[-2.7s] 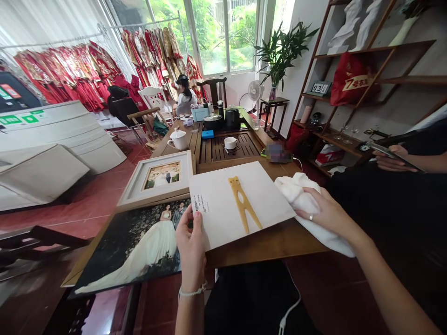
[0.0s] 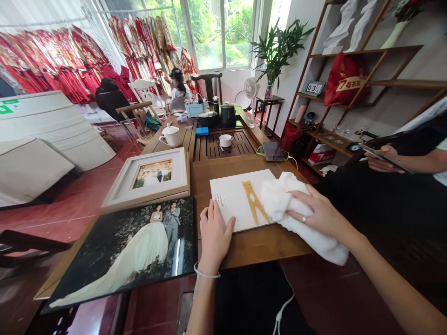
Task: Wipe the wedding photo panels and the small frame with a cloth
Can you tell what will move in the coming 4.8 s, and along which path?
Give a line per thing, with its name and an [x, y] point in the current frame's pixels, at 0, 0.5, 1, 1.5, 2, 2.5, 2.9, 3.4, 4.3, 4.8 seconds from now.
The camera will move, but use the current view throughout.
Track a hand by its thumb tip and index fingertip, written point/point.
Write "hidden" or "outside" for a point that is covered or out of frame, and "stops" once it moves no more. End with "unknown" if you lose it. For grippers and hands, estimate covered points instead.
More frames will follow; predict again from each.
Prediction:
white cloth: [299, 210] [256, 183] [284, 192] [244, 186] [250, 194] [237, 201] [253, 216] [254, 188] [250, 207] [235, 188]
left hand: [231, 216]/[217, 200] [230, 216]/[218, 200] [225, 215]/[216, 201] [221, 214]/[215, 200] [213, 214]/[207, 199] [212, 224]/[203, 201] [213, 216]/[208, 199] [214, 215]/[217, 202] [212, 216]/[214, 206] [212, 217]/[216, 207]
right hand: [285, 208]/[283, 194] [247, 184]/[246, 174] [274, 188]/[274, 180] [232, 195]/[229, 182] [241, 197]/[237, 186] [228, 208]/[222, 194] [259, 222]/[245, 208] [246, 191]/[240, 178] [245, 214]/[240, 206] [221, 202]/[218, 185]

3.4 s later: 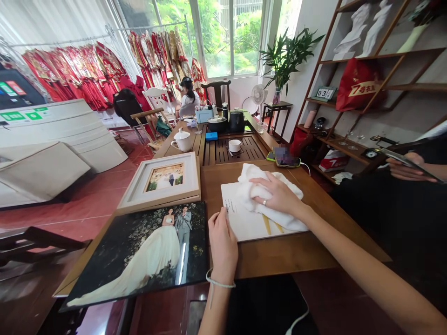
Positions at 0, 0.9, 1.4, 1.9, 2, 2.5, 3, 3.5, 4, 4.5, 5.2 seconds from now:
white cloth: [267, 195] [263, 214] [247, 194] [285, 221] [302, 216] [277, 183] [254, 213] [297, 202] [257, 187] [256, 217] [246, 199]
right hand: [258, 197]/[252, 184] [259, 221]/[253, 212] [232, 207]/[229, 189] [282, 235]/[270, 215] [290, 221]/[284, 203] [261, 180]/[264, 175] [250, 229]/[236, 214] [285, 204]/[281, 190] [239, 189]/[239, 180] [248, 239]/[236, 218] [231, 211]/[228, 195]

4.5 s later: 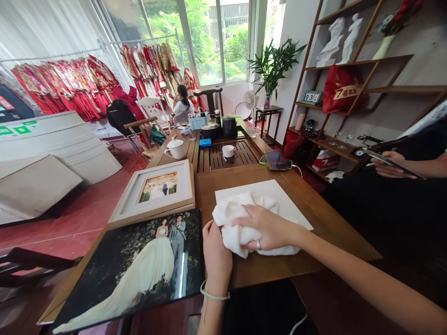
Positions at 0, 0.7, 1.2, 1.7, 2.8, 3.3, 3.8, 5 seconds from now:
white cloth: [250, 223] [240, 205] [271, 227] [278, 191] [264, 189] [289, 224] [265, 198] [261, 199]
left hand: [224, 232]/[225, 219] [217, 229]/[215, 213] [219, 228]/[217, 214] [218, 228]/[216, 214] [225, 229]/[224, 214] stops
right hand: [243, 246]/[231, 225] [226, 219]/[223, 202] [268, 243]/[255, 224] [263, 191]/[263, 183] [251, 189]/[254, 184] [275, 229]/[268, 213] [244, 200]/[245, 189] [247, 204]/[243, 192]

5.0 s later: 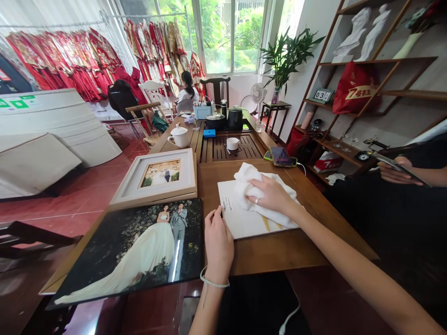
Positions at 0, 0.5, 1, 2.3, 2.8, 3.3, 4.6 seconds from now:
white cloth: [264, 193] [249, 210] [297, 201] [276, 191] [245, 204] [290, 218] [271, 216]
right hand: [249, 196]/[246, 185] [243, 227]/[232, 211] [286, 206]/[280, 192] [261, 189]/[261, 184] [234, 220]/[226, 206] [279, 221]/[270, 206] [259, 225]/[253, 206]

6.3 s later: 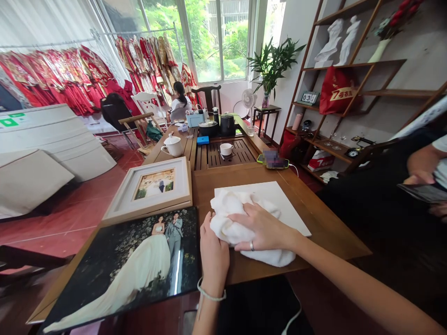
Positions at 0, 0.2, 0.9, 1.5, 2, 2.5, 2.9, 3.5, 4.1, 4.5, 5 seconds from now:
white cloth: [249, 225] [245, 219] [257, 224] [285, 202] [279, 203] [279, 197] [279, 204] [275, 192] [282, 223] [274, 194] [262, 217]
left hand: [218, 229]/[215, 212] [216, 228]/[214, 212] [218, 231]/[219, 210] [233, 222]/[231, 210] [232, 219]/[231, 209] [232, 221]/[226, 207] [233, 221]/[226, 207] [231, 220]/[227, 210] [229, 220]/[229, 209] [230, 217]/[229, 205] [229, 221]/[229, 207]
right hand: [234, 248]/[226, 219] [232, 231]/[225, 211] [252, 234]/[246, 222] [274, 204]/[272, 186] [266, 205]/[266, 196] [266, 195]/[266, 186] [264, 206]/[263, 197] [259, 191]/[261, 183] [267, 230]/[260, 211] [258, 193]/[260, 182] [250, 234]/[245, 216]

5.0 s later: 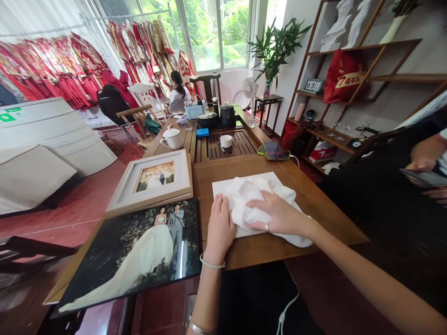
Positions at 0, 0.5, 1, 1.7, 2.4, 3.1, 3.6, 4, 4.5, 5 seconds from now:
white cloth: [263, 207] [265, 184] [259, 208] [244, 199] [285, 192] [293, 211] [266, 181] [286, 213] [270, 186] [239, 193]
right hand: [250, 224]/[245, 207] [247, 187]/[247, 178] [251, 225]/[244, 215] [238, 215]/[220, 191] [270, 189]/[268, 176] [284, 218]/[273, 201] [254, 184]/[251, 173] [270, 217]/[265, 200] [257, 179]/[257, 170] [228, 200]/[221, 187]

